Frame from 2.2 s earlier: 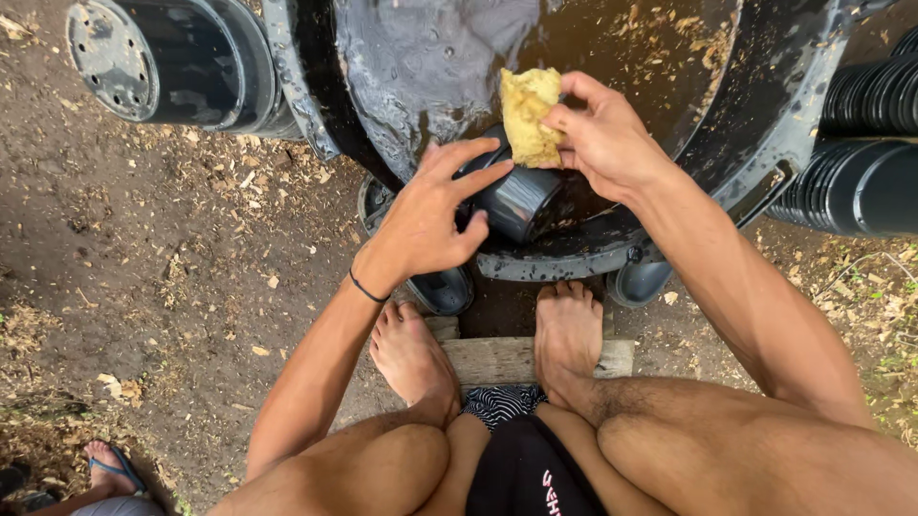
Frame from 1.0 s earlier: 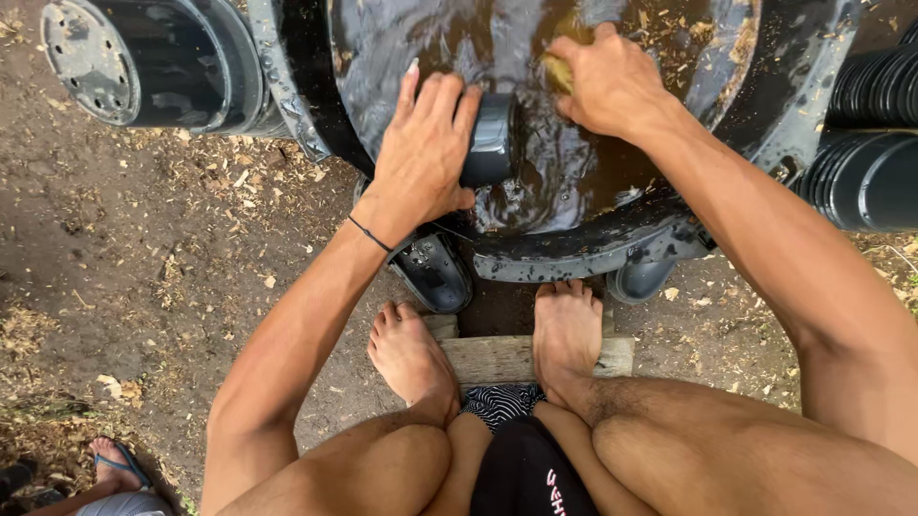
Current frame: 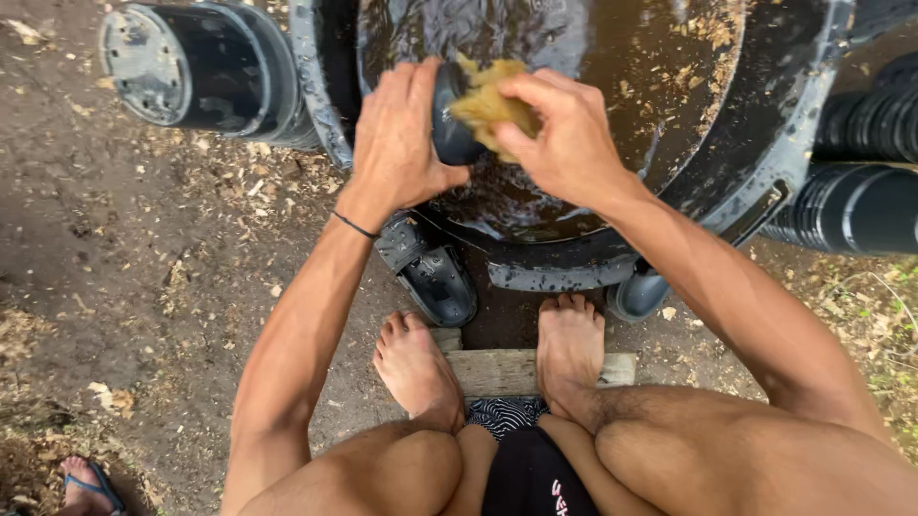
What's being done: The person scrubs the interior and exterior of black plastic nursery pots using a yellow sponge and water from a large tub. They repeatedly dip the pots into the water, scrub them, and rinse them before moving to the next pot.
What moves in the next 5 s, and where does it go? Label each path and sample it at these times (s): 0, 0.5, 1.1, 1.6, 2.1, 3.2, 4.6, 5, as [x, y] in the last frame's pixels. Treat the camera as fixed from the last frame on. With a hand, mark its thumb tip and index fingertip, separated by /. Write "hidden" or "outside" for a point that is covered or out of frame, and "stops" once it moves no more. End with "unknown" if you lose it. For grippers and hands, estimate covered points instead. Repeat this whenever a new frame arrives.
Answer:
small black plastic nursery pot: [449, 115] [445, 118] [445, 122] [460, 100] [475, 130] [482, 134] [462, 127] [477, 129]
yellow sponge: [492, 103] [480, 90] [508, 109] [544, 112] [511, 72] [510, 78] [477, 116] [507, 82]
left hand: [466, 170]/[436, 57] [461, 174]/[426, 59] [452, 177]/[424, 68] [481, 164]/[421, 52] [488, 181]/[453, 73] [487, 186]/[455, 75] [488, 189]/[462, 81] [495, 189]/[468, 73]
right hand: [506, 114]/[502, 83] [501, 116]/[495, 76] [518, 130]/[507, 93] [545, 132]/[540, 99] [502, 108]/[520, 39] [502, 76]/[509, 61] [495, 114]/[503, 96] [507, 74]/[513, 70]

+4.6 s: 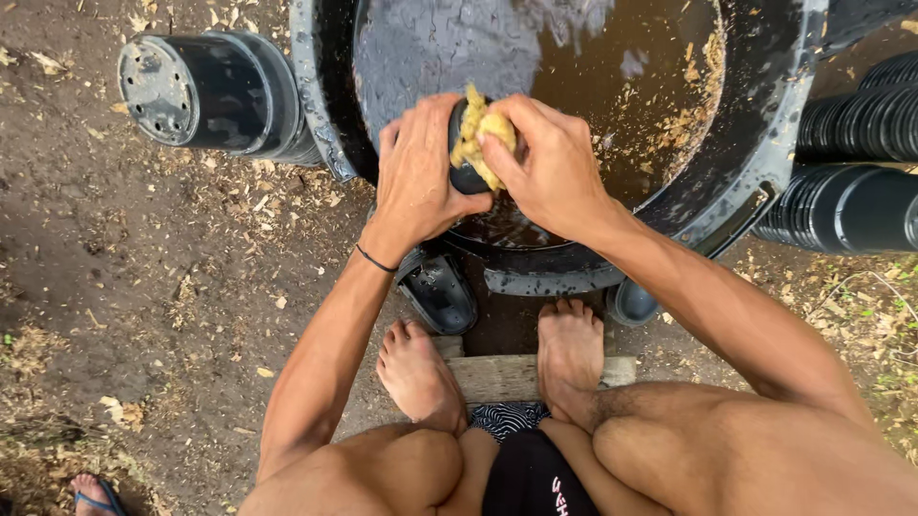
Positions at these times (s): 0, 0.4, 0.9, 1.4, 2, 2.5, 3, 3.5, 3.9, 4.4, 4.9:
small black plastic nursery pot: [468, 149] [481, 151] [484, 158] [468, 147] [470, 156] [459, 159] [471, 171] [458, 148] [475, 162] [474, 176] [471, 180]
yellow sponge: [482, 139] [509, 108] [501, 113] [490, 118] [519, 130] [508, 142] [534, 116] [530, 122] [534, 107] [514, 104] [479, 141]
left hand: [493, 206]/[467, 107] [499, 207]/[473, 100] [499, 204]/[469, 105] [481, 191]/[436, 92] [495, 201]/[470, 100] [481, 203]/[448, 111] [486, 215]/[458, 123] [475, 207]/[445, 101] [479, 213]/[454, 111] [482, 221]/[458, 130] [482, 223]/[462, 131]
right hand: [498, 136]/[506, 120] [509, 101]/[515, 97] [508, 119]/[519, 102] [492, 136]/[511, 118] [533, 115]/[547, 109] [516, 137]/[532, 137] [528, 130]/[544, 110] [527, 140]/[547, 113] [527, 115]/[549, 98] [506, 110]/[534, 99] [487, 147]/[510, 119]

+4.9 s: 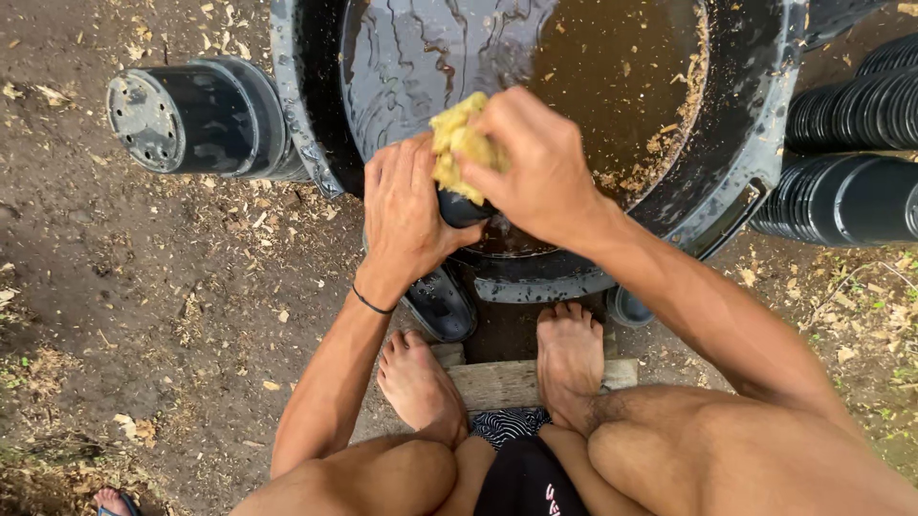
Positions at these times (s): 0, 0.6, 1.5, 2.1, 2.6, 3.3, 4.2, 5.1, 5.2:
small black plastic nursery pot: [459, 183] [463, 181] [453, 178] [459, 147] [457, 137] [442, 115] [434, 100] [460, 98] [480, 120]
yellow sponge: [463, 145] [494, 104] [478, 97] [548, 94] [565, 97] [567, 103] [556, 104] [518, 160] [530, 158]
left hand: [472, 226]/[446, 136] [472, 221]/[446, 135] [472, 220]/[430, 133] [472, 202]/[420, 103] [454, 188]/[421, 97] [428, 135]/[416, 108] [435, 144]/[430, 153] [487, 164]/[485, 144] [488, 165]/[473, 125]
right hand: [472, 150]/[493, 121] [482, 106]/[505, 74] [471, 136]/[484, 98] [536, 109]/[561, 78] [562, 104]/[587, 84] [563, 105]/[591, 87] [554, 112]/[582, 82] [527, 134]/[530, 112] [542, 121]/[544, 110]

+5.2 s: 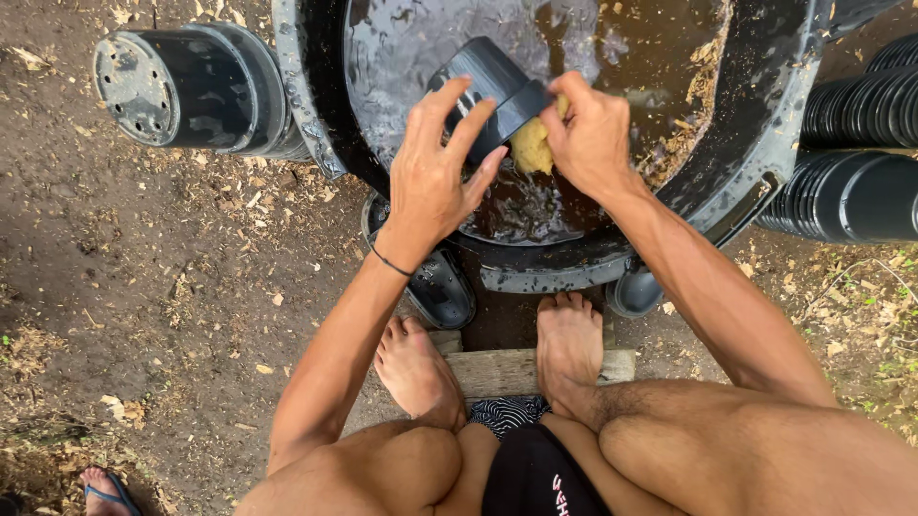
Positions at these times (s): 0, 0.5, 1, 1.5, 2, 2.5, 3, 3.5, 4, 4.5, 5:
small black plastic nursery pot: [486, 100] [504, 142] [490, 101] [452, 114] [475, 85] [398, 57] [419, 72] [420, 114] [437, 106] [451, 134] [457, 136]
yellow sponge: [535, 142] [557, 138] [549, 132] [554, 111] [545, 142] [537, 123] [531, 142] [492, 98] [470, 163] [470, 161] [448, 178]
left hand: [494, 148]/[482, 104] [490, 181]/[429, 53] [491, 177]/[428, 77] [466, 164]/[397, 88] [468, 166]/[411, 69] [438, 133]/[326, 44] [401, 127]/[341, 62] [430, 126]/[371, 83] [456, 150]/[385, 85] [430, 163]/[391, 106] [419, 167]/[398, 107]
right hand: [548, 103]/[551, 91] [548, 101]/[544, 99] [561, 95]/[567, 85] [557, 104]/[574, 85] [538, 133]/[546, 97] [545, 105]/[546, 95] [534, 179]/[536, 112] [509, 143]/[508, 88] [471, 166]/[461, 147] [483, 182]/[473, 163] [465, 205]/[461, 189]

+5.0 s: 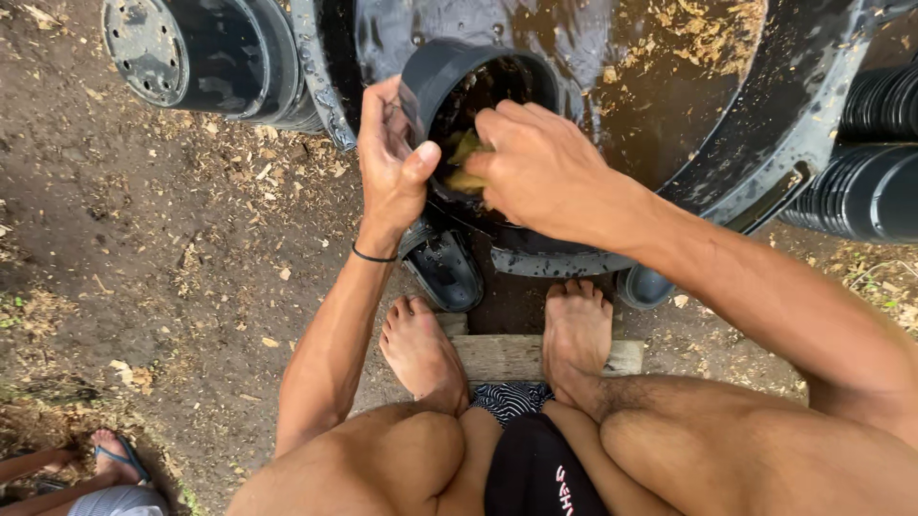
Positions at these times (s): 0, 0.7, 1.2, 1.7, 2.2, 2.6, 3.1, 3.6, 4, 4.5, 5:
small black plastic nursery pot: [476, 118] [486, 119] [499, 128] [500, 121] [494, 127] [506, 129] [501, 130] [495, 144] [495, 138] [507, 141] [511, 123]
yellow sponge: [465, 161] [452, 166] [458, 156] [462, 170] [490, 106] [476, 132] [531, 111] [475, 185] [525, 109] [472, 152] [494, 96]
left hand: [435, 147]/[416, 83] [417, 143]/[424, 80] [432, 161]/[436, 102] [425, 139]/[442, 104] [458, 183]/[428, 117] [462, 173]/[434, 113] [521, 207]/[436, 133] [452, 161]/[429, 120] [477, 173]/[444, 94] [462, 169]/[447, 95] [499, 186]/[435, 88]
right hand: [480, 190]/[478, 173] [466, 189]/[456, 175] [461, 151]/[463, 148] [461, 157]/[471, 154] [509, 88]/[489, 93] [472, 117]/[473, 121] [541, 86]/[519, 85] [474, 206]/[475, 193] [525, 134]/[539, 105] [484, 172]/[469, 152] [488, 101]/[493, 94]

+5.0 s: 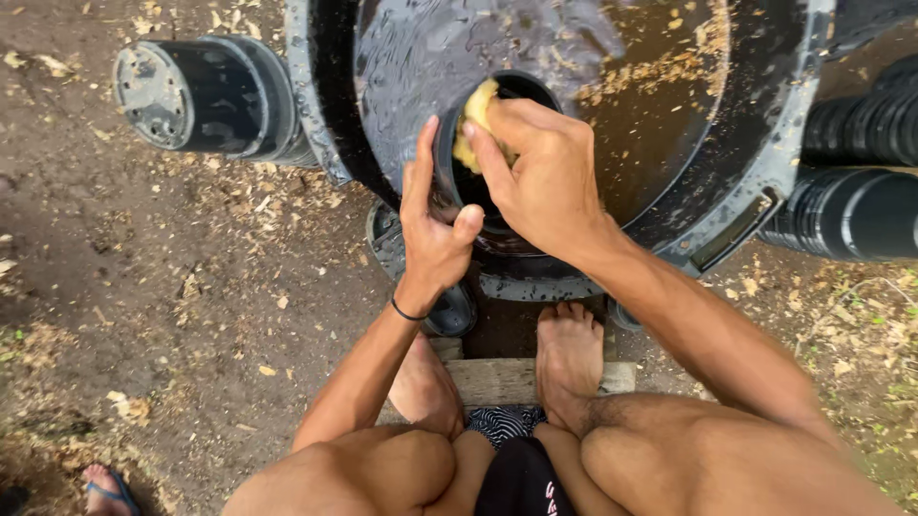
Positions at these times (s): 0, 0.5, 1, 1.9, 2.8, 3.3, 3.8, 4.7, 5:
small black plastic nursery pot: [495, 149] [457, 141] [472, 141] [467, 191] [485, 177] [467, 176] [460, 160] [480, 159] [469, 162]
yellow sponge: [478, 126] [478, 171] [494, 109] [492, 172] [470, 208] [618, 91] [572, 136] [475, 165] [475, 172]
left hand: [484, 207]/[426, 119] [431, 178]/[389, 106] [516, 206]/[425, 127] [455, 207]/[444, 134] [457, 194]/[447, 125] [391, 188]/[426, 151] [385, 191]/[411, 150] [460, 202]/[419, 135] [448, 201]/[405, 127]
right hand: [472, 130]/[477, 124] [488, 197]/[483, 175] [490, 107]/[498, 104] [517, 220]/[514, 204] [480, 208]/[460, 197] [636, 120]/[610, 71] [586, 168]/[620, 96] [475, 174]/[479, 129] [487, 187]/[487, 147]

